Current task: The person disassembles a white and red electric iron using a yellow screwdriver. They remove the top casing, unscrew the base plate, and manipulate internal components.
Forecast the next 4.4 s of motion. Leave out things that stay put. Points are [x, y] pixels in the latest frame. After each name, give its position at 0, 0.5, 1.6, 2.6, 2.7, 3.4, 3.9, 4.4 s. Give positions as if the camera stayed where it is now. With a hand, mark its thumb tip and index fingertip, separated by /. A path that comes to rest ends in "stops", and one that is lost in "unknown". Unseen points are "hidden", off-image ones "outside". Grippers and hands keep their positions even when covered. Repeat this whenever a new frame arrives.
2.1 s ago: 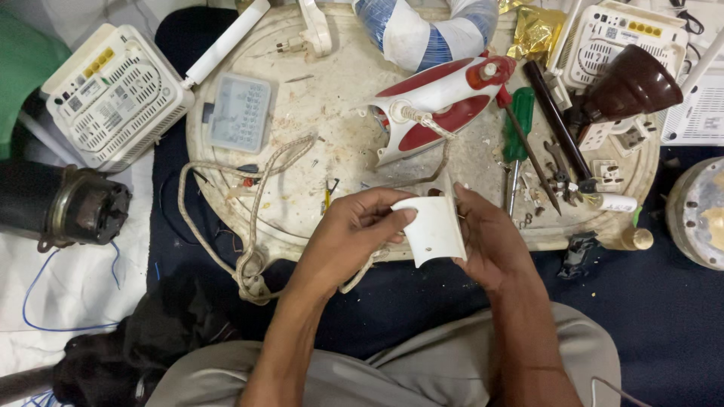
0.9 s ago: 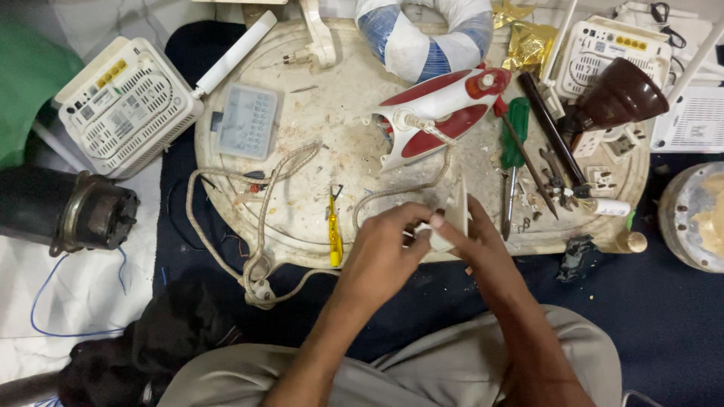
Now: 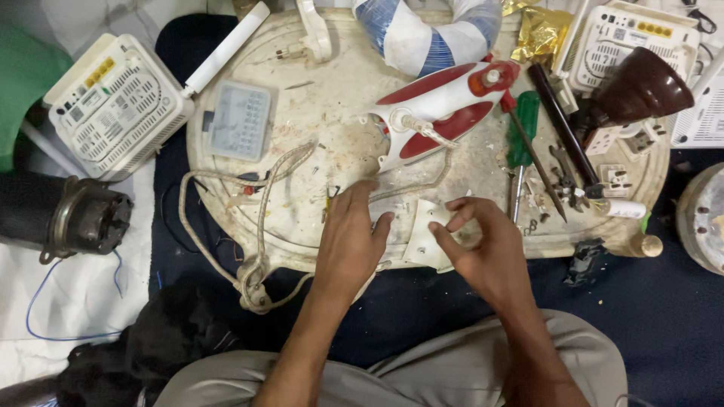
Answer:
white plastic rear cover of the iron: [436, 235] [464, 260] stops
white and red electric iron: [441, 110] [441, 110] [427, 154] [392, 125] [405, 127] [467, 154] [474, 164] [467, 156]
left hand: [388, 215]/[374, 183] [413, 210]/[412, 167] [375, 183]/[382, 186] [420, 201]/[415, 166] [427, 211]/[420, 168] [429, 246]/[430, 195] [436, 262]/[445, 200] [427, 236]/[421, 194]
right hand: [434, 228]/[455, 226] [459, 197]/[484, 160] [456, 217]/[457, 187] [409, 262]/[413, 196] [437, 259]/[422, 190] [463, 195]/[508, 125] [479, 191]/[524, 125] [460, 199]/[495, 137]

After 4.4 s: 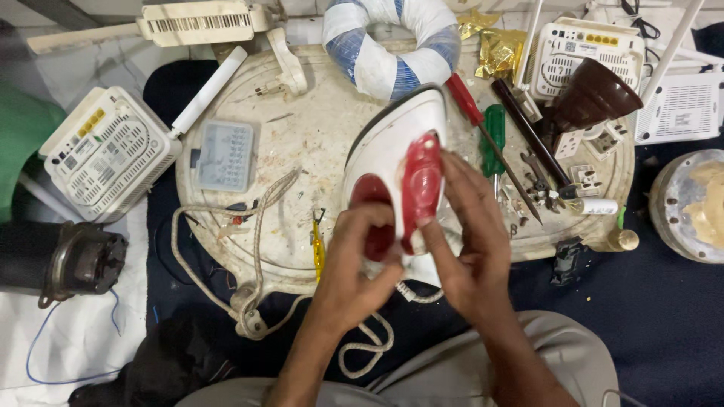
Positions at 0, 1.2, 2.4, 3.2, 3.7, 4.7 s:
white and red electric iron: [402, 181] [399, 197] [409, 197] [414, 192] [413, 196] [400, 199]
yellow screwdriver: [318, 249] hidden [316, 232] [400, 221] [404, 219] [410, 220]
left hand: [399, 252]/[389, 213] [401, 221]/[360, 203] [318, 247]/[303, 242] [386, 260]/[387, 217] [384, 263]/[384, 217] [411, 249]/[384, 232]
right hand: [421, 215]/[442, 157] [407, 219]/[440, 158] [443, 191]/[482, 155] [414, 216]/[477, 128] [411, 220]/[478, 139] [417, 220]/[444, 135]

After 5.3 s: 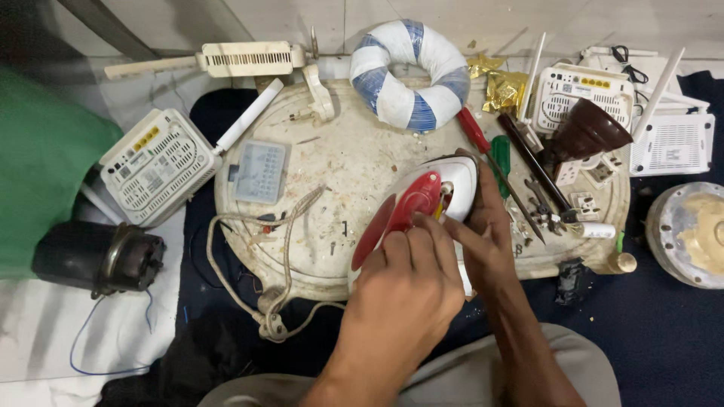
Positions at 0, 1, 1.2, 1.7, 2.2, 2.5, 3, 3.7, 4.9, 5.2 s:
white and red electric iron: [421, 203] [433, 199] [433, 195] [430, 195] [437, 196] [440, 196] [437, 199] [435, 196] stops
yellow screwdriver: [437, 215] [414, 222] [416, 219] [424, 213] [432, 206] [423, 214] [425, 209] [427, 206] [431, 205] [432, 201]
left hand: [424, 267]/[413, 221] [410, 215]/[405, 218] [430, 235]/[417, 214] [429, 212]/[412, 214] [426, 222]/[412, 213] [430, 228]/[410, 206] [420, 225]/[407, 198] [427, 226]/[405, 215] [423, 231]/[410, 224] [425, 229]/[411, 223]
right hand: [445, 226]/[464, 154] [436, 214]/[460, 150] stops

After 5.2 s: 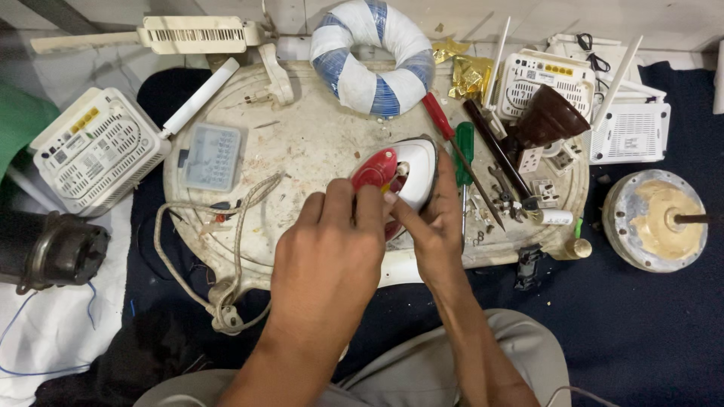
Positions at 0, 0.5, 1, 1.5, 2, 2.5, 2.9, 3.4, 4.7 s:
white and red electric iron: [394, 179] [391, 181] [396, 180] [394, 178] [399, 184] [400, 177] [405, 178] [406, 173] [383, 196]
yellow screwdriver: [386, 188] [379, 193] [382, 190] [385, 186] [400, 181] [426, 180] [418, 177] [425, 175] [374, 161]
left hand: [378, 217]/[363, 211] [385, 215]/[358, 213] [370, 219]/[359, 198] [379, 211]/[362, 214] [394, 198]/[391, 172] [389, 202]/[384, 184] [389, 199]/[387, 177] [391, 202]/[390, 178] [373, 194]/[352, 170]
right hand: [390, 201]/[425, 140] [391, 202]/[430, 142] [388, 200]/[427, 143] [389, 200]/[427, 143] [385, 209]/[422, 147] [389, 213]/[427, 145] [386, 218]/[429, 147] [389, 214]/[429, 148] [444, 169]/[434, 146]

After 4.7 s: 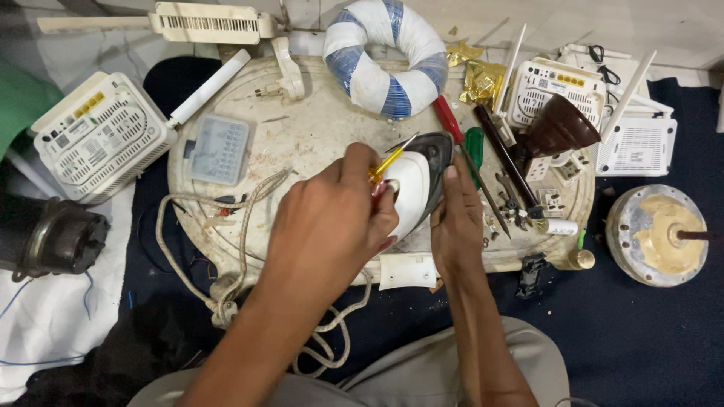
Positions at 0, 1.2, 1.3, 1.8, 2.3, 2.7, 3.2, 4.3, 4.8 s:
white and red electric iron: [396, 198] [304, 213] [304, 213] [301, 217] [337, 164] [331, 154] [287, 187] [279, 193] [299, 176]
dark grey iron base plate: [432, 170] [393, 191] [395, 194] [404, 185] stops
yellow screwdriver: [388, 162] [233, 202] [235, 202] [227, 209] [261, 247] [327, 213] [314, 216] [332, 217] [344, 212]
left hand: [386, 195]/[365, 171] [263, 206]/[252, 186] [262, 204]/[254, 182] [257, 202]/[246, 181] [317, 217]/[285, 201] [350, 239]/[328, 198] [341, 227]/[320, 203] [346, 239]/[313, 206] [356, 239]/[331, 199]
right hand: [452, 172]/[442, 149] [409, 211]/[405, 189] [411, 215]/[410, 204] [376, 245]/[369, 233] [386, 213]/[380, 203] [391, 218]/[375, 195] [409, 210]/[438, 215] [396, 211]/[392, 219] [396, 210]/[393, 214]

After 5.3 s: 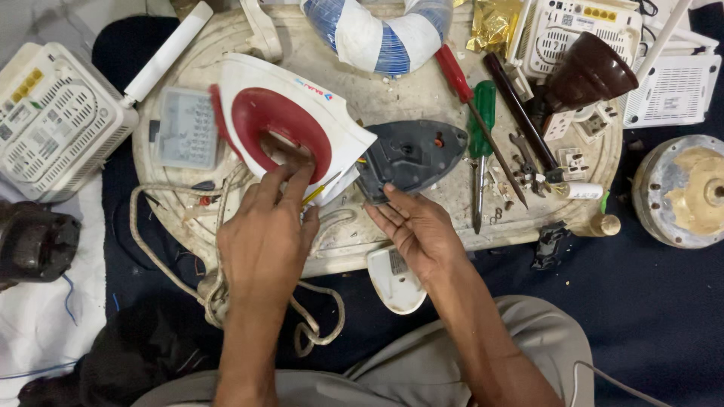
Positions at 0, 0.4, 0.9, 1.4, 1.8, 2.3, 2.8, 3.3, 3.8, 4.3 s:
dark grey iron base plate: [409, 158] [411, 163] [409, 170] [407, 173] [405, 177] [403, 180] [398, 183] [393, 176] stops
yellow screwdriver: [316, 192] [369, 212] [337, 203] [341, 206] [334, 207] [332, 210] [321, 223] [302, 233] [286, 240] [260, 222]
left hand: [317, 207]/[307, 163] [370, 219]/[359, 207] [349, 200]/[340, 196] [358, 197]/[350, 207] [351, 196]/[342, 202] [347, 203]/[338, 215] [325, 230]/[322, 225] [306, 245]/[295, 239] [288, 249]/[281, 233] [269, 237]/[267, 236]
right hand: [390, 191]/[387, 189] [408, 175]/[394, 184] [398, 187]/[388, 188] [399, 178]/[382, 187] [394, 184]/[383, 184] [383, 196]/[378, 194] [383, 199]/[373, 201] [382, 212]/[371, 224] [360, 235]/[351, 220] [373, 225]/[350, 213]

